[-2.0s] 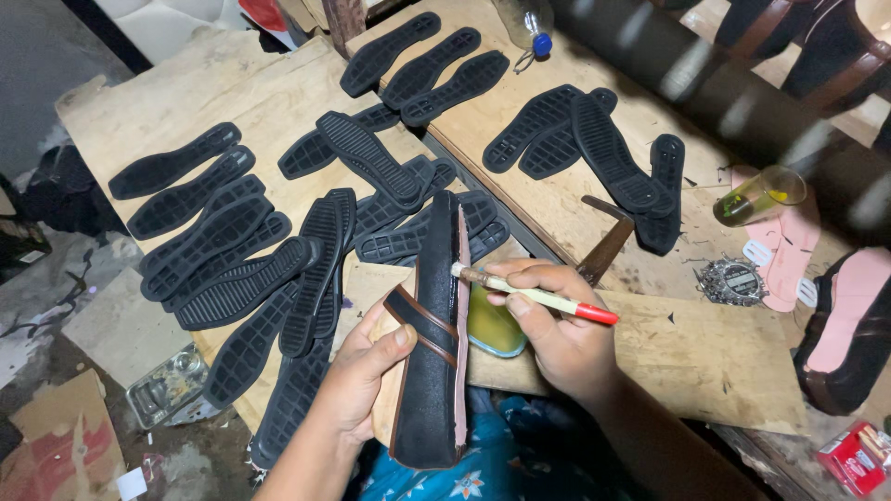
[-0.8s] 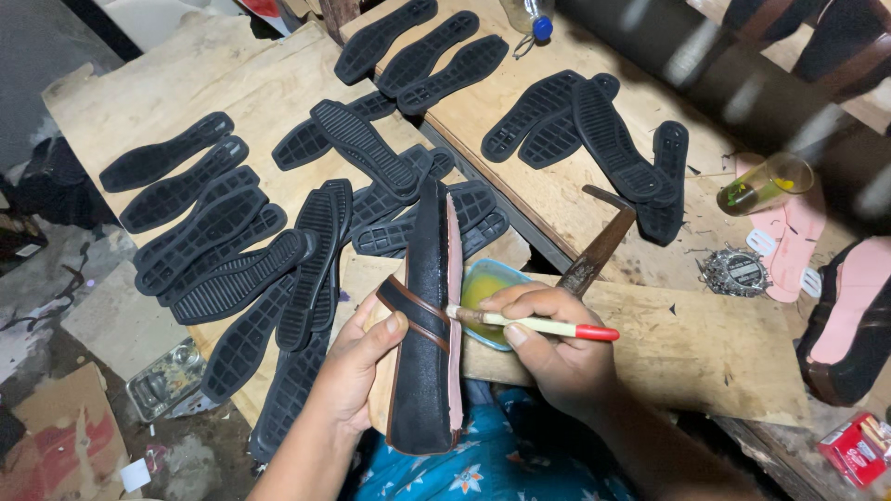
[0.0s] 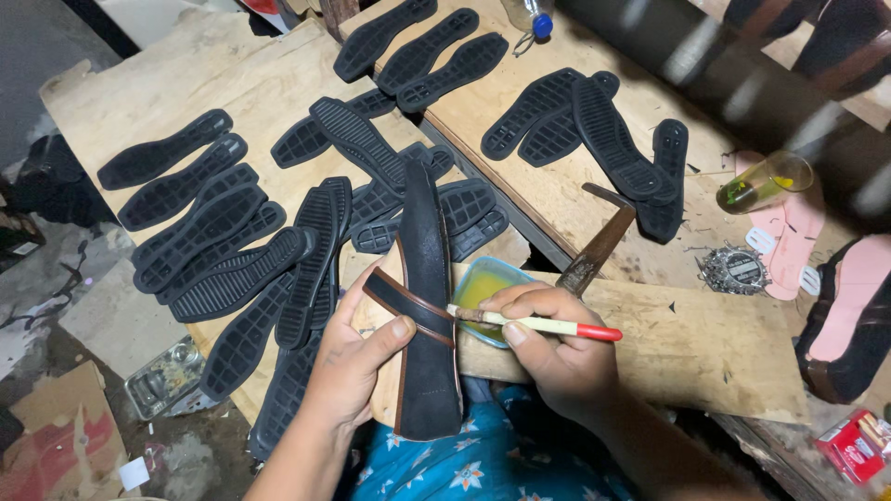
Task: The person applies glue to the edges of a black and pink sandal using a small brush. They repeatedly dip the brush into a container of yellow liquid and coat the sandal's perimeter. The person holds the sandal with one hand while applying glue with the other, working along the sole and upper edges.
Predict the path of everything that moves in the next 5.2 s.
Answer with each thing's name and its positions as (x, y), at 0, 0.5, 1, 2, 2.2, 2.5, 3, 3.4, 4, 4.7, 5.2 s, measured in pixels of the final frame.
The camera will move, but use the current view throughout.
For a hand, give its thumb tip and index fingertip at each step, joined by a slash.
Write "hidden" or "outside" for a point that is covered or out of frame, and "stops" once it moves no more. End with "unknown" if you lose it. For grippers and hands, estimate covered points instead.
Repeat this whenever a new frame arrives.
black and pink sandal: (422, 306) (420, 311) (425, 312) (426, 309) (423, 309) (424, 307) (428, 316) (427, 311) (425, 308) (423, 302) (409, 284)
small brush with red-tipped handle: (535, 323) (533, 341) (523, 340) (524, 345) (519, 360) (515, 390) (547, 318) (544, 318) (532, 338) (552, 310) (522, 289)
left hand: (409, 322)/(399, 263) (395, 308)/(416, 271) (397, 308)/(418, 274) (396, 305)/(419, 280) (392, 301)/(417, 279) (392, 301)/(414, 275) (401, 315)/(424, 277) (406, 321)/(417, 268) (396, 307)/(417, 279) (393, 307)/(411, 282) (384, 318)/(394, 277)
right hand: (513, 331)/(510, 314) (506, 342)/(511, 321) (500, 340)/(504, 321) (502, 350)/(503, 331) (498, 364)/(500, 343) (491, 382)/(497, 367) (517, 326)/(521, 314) (517, 329)/(518, 313) (507, 344)/(511, 327) (519, 313)/(523, 297) (511, 301)/(517, 286)

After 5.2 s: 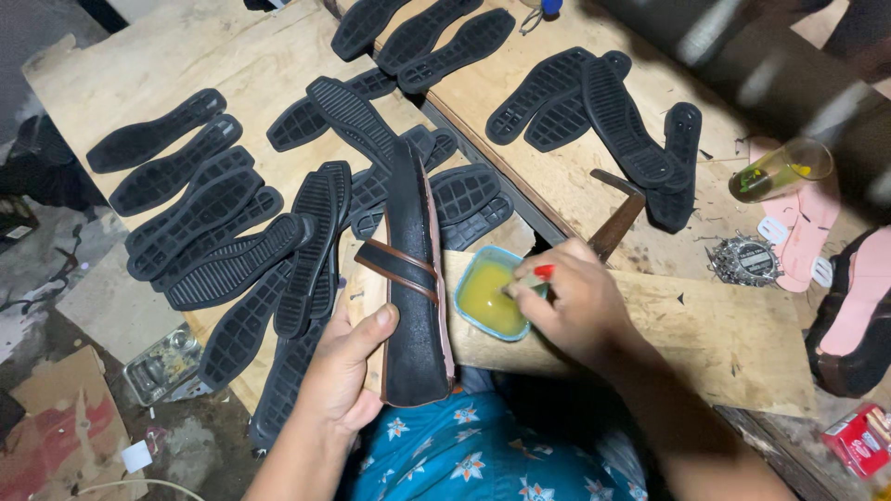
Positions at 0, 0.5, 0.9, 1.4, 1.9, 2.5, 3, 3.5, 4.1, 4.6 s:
black and pink sandal: (412, 276) (434, 294) (451, 299) (447, 292) (445, 286) (444, 282) (444, 282) (438, 282) (433, 274) (429, 273)
small brush with red-tipped handle: (529, 281) (599, 294) (565, 300) (576, 336) (545, 369) (558, 353) (565, 327) (564, 354) (544, 357) (535, 368)
left hand: (387, 312)/(397, 268) (407, 313)/(413, 267) (427, 314)/(432, 268) (425, 316)/(420, 264) (422, 315)/(405, 260) (424, 316)/(406, 257) (426, 318)/(407, 255) (417, 314)/(406, 255) (416, 309)/(391, 250) (409, 303)/(395, 248)
right hand: (517, 293)/(523, 278) (574, 307)/(574, 294) (542, 318)/(550, 295) (533, 340)/(556, 320) (509, 361)/(520, 341) (523, 353)/(549, 334) (533, 333)/(547, 312) (524, 359)/(541, 334) (505, 360)/(521, 339) (508, 368)/(516, 346)

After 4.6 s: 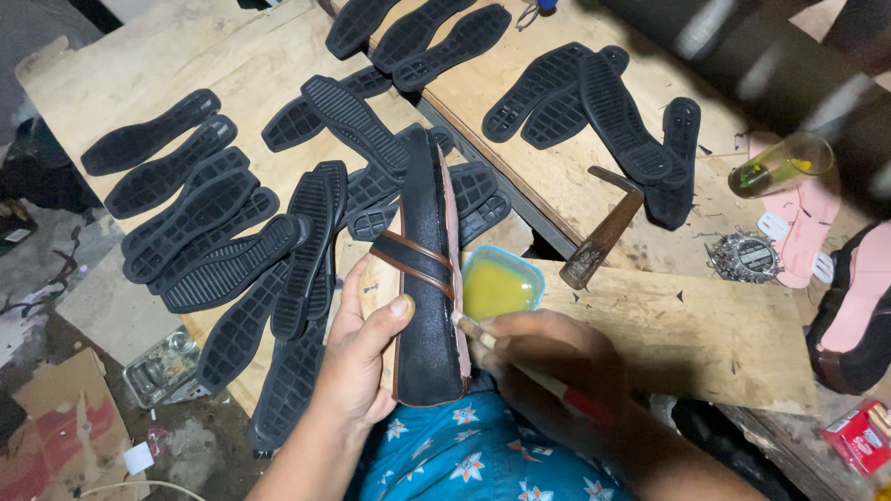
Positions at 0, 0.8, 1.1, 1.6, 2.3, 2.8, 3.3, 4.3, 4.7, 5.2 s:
black and pink sandal: (425, 273) (418, 267) (416, 265) (412, 268) (405, 262) (402, 265) (401, 266) (401, 276) (389, 298) (368, 314)
small brush with red-tipped handle: (532, 369) (533, 346) (531, 353) (537, 355) (526, 357) (531, 355) (521, 339) (597, 269) (590, 182) (556, 200)
left hand: (404, 304)/(390, 248) (399, 293)/(386, 243) (395, 289)/(387, 242) (390, 286)/(388, 244) (383, 277)/(387, 243) (380, 273)/(400, 246) (378, 269)/(398, 249) (345, 312)/(377, 239) (340, 308)/(382, 288) (321, 377)/(349, 253)
right hand: (504, 369)/(512, 347) (494, 353)/(506, 330) (493, 361)/(505, 336) (501, 360)/(516, 338) (492, 364)/(504, 342) (503, 362)/(510, 343) (493, 351)/(500, 332) (566, 272)/(568, 250) (535, 235)/(581, 155) (517, 261)/(549, 174)

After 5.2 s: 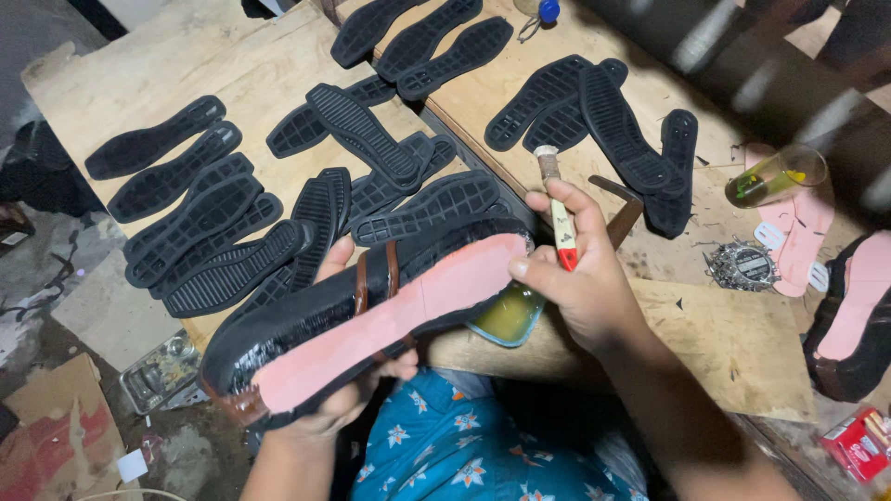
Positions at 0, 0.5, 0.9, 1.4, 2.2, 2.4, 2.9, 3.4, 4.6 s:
black and pink sandal: (373, 320) (330, 274) (322, 297) (358, 321) (400, 315) (397, 317) (398, 319) (398, 322) (403, 325)
small brush with red-tipped handle: (558, 209) (574, 224) (534, 285) (560, 299) (504, 302) (522, 310) (531, 313) (516, 338) (511, 335)
left hand: (328, 381)/(354, 259) (279, 318)/(322, 245) (325, 333)/(319, 264) (370, 352)/(344, 280) (426, 361)/(374, 277) (428, 365)/(370, 277) (432, 369)/(374, 281) (431, 371)/(377, 278) (435, 374)/(382, 281)
right hand: (519, 268)/(551, 183) (527, 324)/(566, 197) (523, 299)/(518, 288) (549, 311)/(542, 299) (485, 318)/(478, 282) (500, 313)/(493, 281) (506, 318)/(499, 287) (491, 342)/(488, 306) (483, 346)/(483, 312)

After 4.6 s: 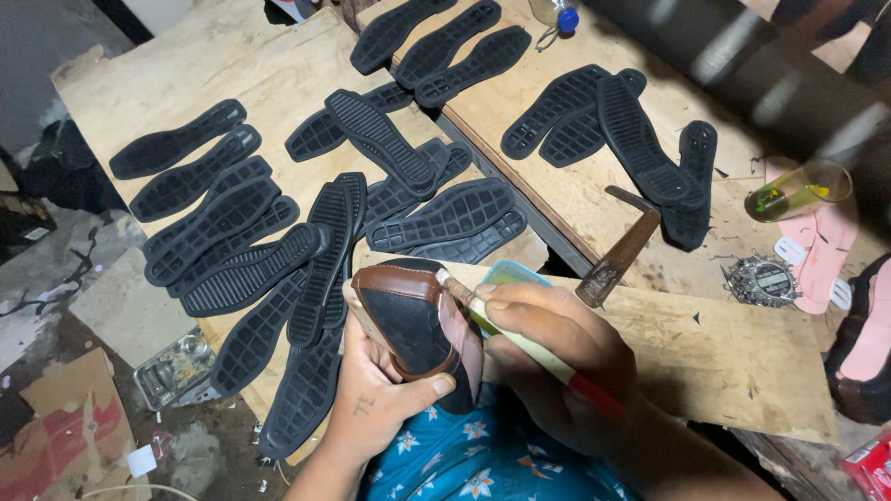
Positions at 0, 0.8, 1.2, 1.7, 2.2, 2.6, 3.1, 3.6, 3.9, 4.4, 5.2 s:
black and pink sandal: (416, 330) (411, 326) (410, 328) (413, 325) (415, 320) (374, 324) (405, 336) (434, 335) (432, 333) (432, 327) (428, 321)
small brush with red-tipped handle: (528, 344) (512, 369) (547, 331) (538, 325) (519, 335) (533, 301) (586, 316) (582, 277) (576, 272) (570, 300) (559, 297)
left hand: (447, 381)/(396, 285) (444, 374)/(394, 288) (440, 375)/(392, 284) (445, 371)/(394, 287) (439, 363)/(392, 286) (329, 323)/(377, 285) (388, 320)/(397, 281) (430, 344)/(422, 275) (431, 350)/(417, 274) (435, 352)/(411, 273) (437, 346)/(401, 269)
right hand: (499, 354)/(499, 319) (489, 377)/(481, 332) (511, 331)/(513, 301) (506, 327)/(511, 291) (494, 344)/(490, 322) (521, 313)/(525, 303) (570, 328)/(576, 316) (566, 286)/(557, 264) (562, 278)/(560, 253) (541, 300)/(542, 289) (529, 296)/(541, 274)

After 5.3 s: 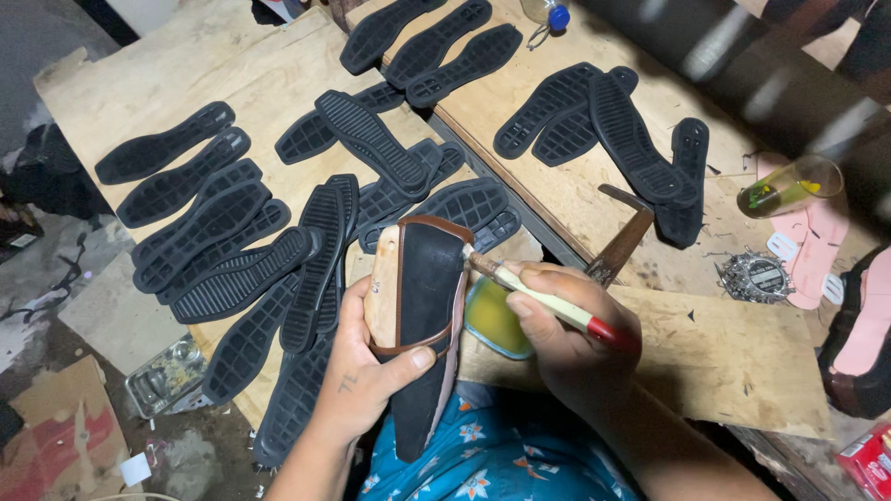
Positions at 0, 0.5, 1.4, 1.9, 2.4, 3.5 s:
small brush with red-tipped handle: (550, 302) (532, 305) (524, 295) (511, 309) (503, 324) (509, 345)
left hand: (429, 350)/(394, 276) (424, 344)/(399, 275) (422, 333)/(400, 279) (419, 329)/(398, 280) stops
right hand: (521, 301)/(535, 277) (501, 306)/(508, 297) (497, 300)/(500, 290) (490, 313)/(499, 288) (483, 332)/(490, 308) (488, 352)/(488, 329)

